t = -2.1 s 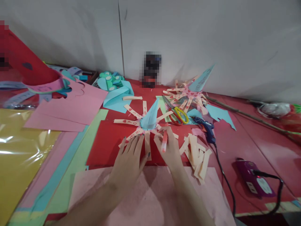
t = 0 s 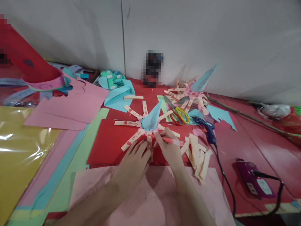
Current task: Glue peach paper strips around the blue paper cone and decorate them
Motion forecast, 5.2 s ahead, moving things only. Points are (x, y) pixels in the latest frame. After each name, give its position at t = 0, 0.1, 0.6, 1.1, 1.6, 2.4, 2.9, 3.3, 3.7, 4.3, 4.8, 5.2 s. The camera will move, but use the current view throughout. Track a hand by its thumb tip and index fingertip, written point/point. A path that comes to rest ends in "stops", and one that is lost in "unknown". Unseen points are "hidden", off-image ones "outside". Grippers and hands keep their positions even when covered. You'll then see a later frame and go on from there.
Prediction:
red marker pen: (169, 140) (169, 141) (169, 140) (169, 140) (172, 139) (171, 141) (171, 141) (170, 140) (170, 140) (170, 140) (170, 141) (175, 140)
left hand: (143, 158)/(150, 153) (144, 158)/(151, 152) (144, 158)/(151, 152) (144, 158)/(151, 150) (144, 156)/(146, 141) (146, 156)/(146, 140) (146, 156)/(147, 140) (146, 156)/(146, 140) (146, 156)/(147, 140) (147, 155)/(147, 140) (147, 155)/(146, 139) (146, 154)/(148, 142)
right hand: (156, 132)/(162, 140) (156, 133)/(162, 141) (157, 132)/(162, 140) (159, 132)/(163, 139) (159, 131)/(164, 142) (155, 133)/(159, 141) (155, 134)/(160, 143) (158, 134)/(163, 142) (157, 136)/(162, 143) (157, 136)/(162, 144) (158, 136)/(162, 143) (163, 131)/(167, 141)

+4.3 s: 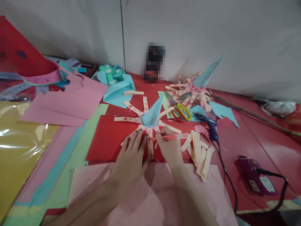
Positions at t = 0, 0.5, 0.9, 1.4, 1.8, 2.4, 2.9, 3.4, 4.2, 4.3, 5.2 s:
left hand: (147, 152)/(147, 136) (147, 152)/(146, 135) (146, 150)/(148, 138) (150, 159)/(153, 158) (146, 166)/(154, 158) stops
right hand: (157, 132)/(162, 140) (158, 133)/(163, 140) (164, 128)/(168, 138) (162, 127)/(166, 137) (163, 128)/(162, 137) (155, 133)/(162, 143) (155, 134)/(160, 143) (154, 133)/(160, 143) (156, 135)/(162, 143) stops

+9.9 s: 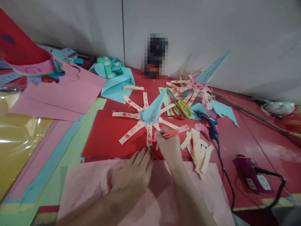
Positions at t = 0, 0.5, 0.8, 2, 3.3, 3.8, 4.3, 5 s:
blue paper cone with peach strips: (151, 114) (151, 114) (151, 114) (146, 115) (143, 117) (147, 118) stops
red marker pen: (172, 133) (172, 133) (176, 132) (167, 139) (167, 141) stops
left hand: (146, 164)/(151, 158) (146, 164)/(151, 156) (145, 164)/(150, 155) (140, 160)/(152, 152) (147, 161)/(153, 151) (143, 158)/(147, 143) (146, 158)/(147, 140) (150, 161)/(149, 146)
right hand: (158, 132)/(162, 140) (157, 132)/(162, 140) (160, 129)/(165, 138) (162, 128)/(161, 124) (162, 128)/(160, 126) (162, 130)/(159, 127) (162, 132)/(158, 128) (164, 129)/(159, 128)

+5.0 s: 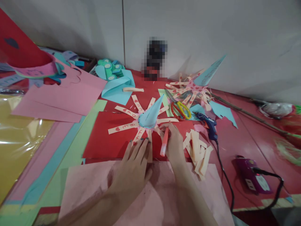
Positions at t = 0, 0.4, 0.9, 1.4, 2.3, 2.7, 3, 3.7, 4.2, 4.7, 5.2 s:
red marker pen: (165, 141) (165, 141) (171, 143) (168, 142) (167, 143) (168, 141) (168, 142) (174, 139) (164, 142) stops
right hand: (163, 130)/(159, 129) (163, 130)/(159, 128) (164, 124)/(160, 128) (159, 127)/(156, 131) (159, 127)/(155, 130) (158, 127)/(155, 133) (159, 127)/(155, 132) (170, 123)/(165, 125) (161, 127)/(158, 131) stops

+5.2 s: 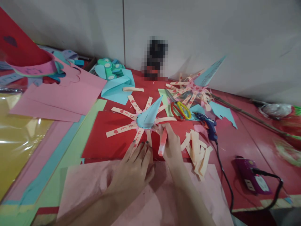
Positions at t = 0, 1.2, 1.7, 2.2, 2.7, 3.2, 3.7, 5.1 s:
red marker pen: (163, 142) (174, 139) (168, 139) (159, 145) (158, 145) (158, 147) (157, 146) (164, 135)
left hand: (150, 161)/(151, 149) (146, 160)/(151, 147) (146, 158)/(148, 144) (145, 158)/(146, 144) (145, 158)/(147, 145) (144, 158)/(147, 145) (143, 158)/(146, 147) (154, 169)/(162, 157)
right hand: (161, 128)/(158, 132) (171, 122)/(168, 129) (162, 125)/(164, 130) (155, 140)/(158, 142) (159, 142)/(158, 141) (153, 140)/(157, 143) (157, 143)/(155, 144) (158, 128)/(164, 131)

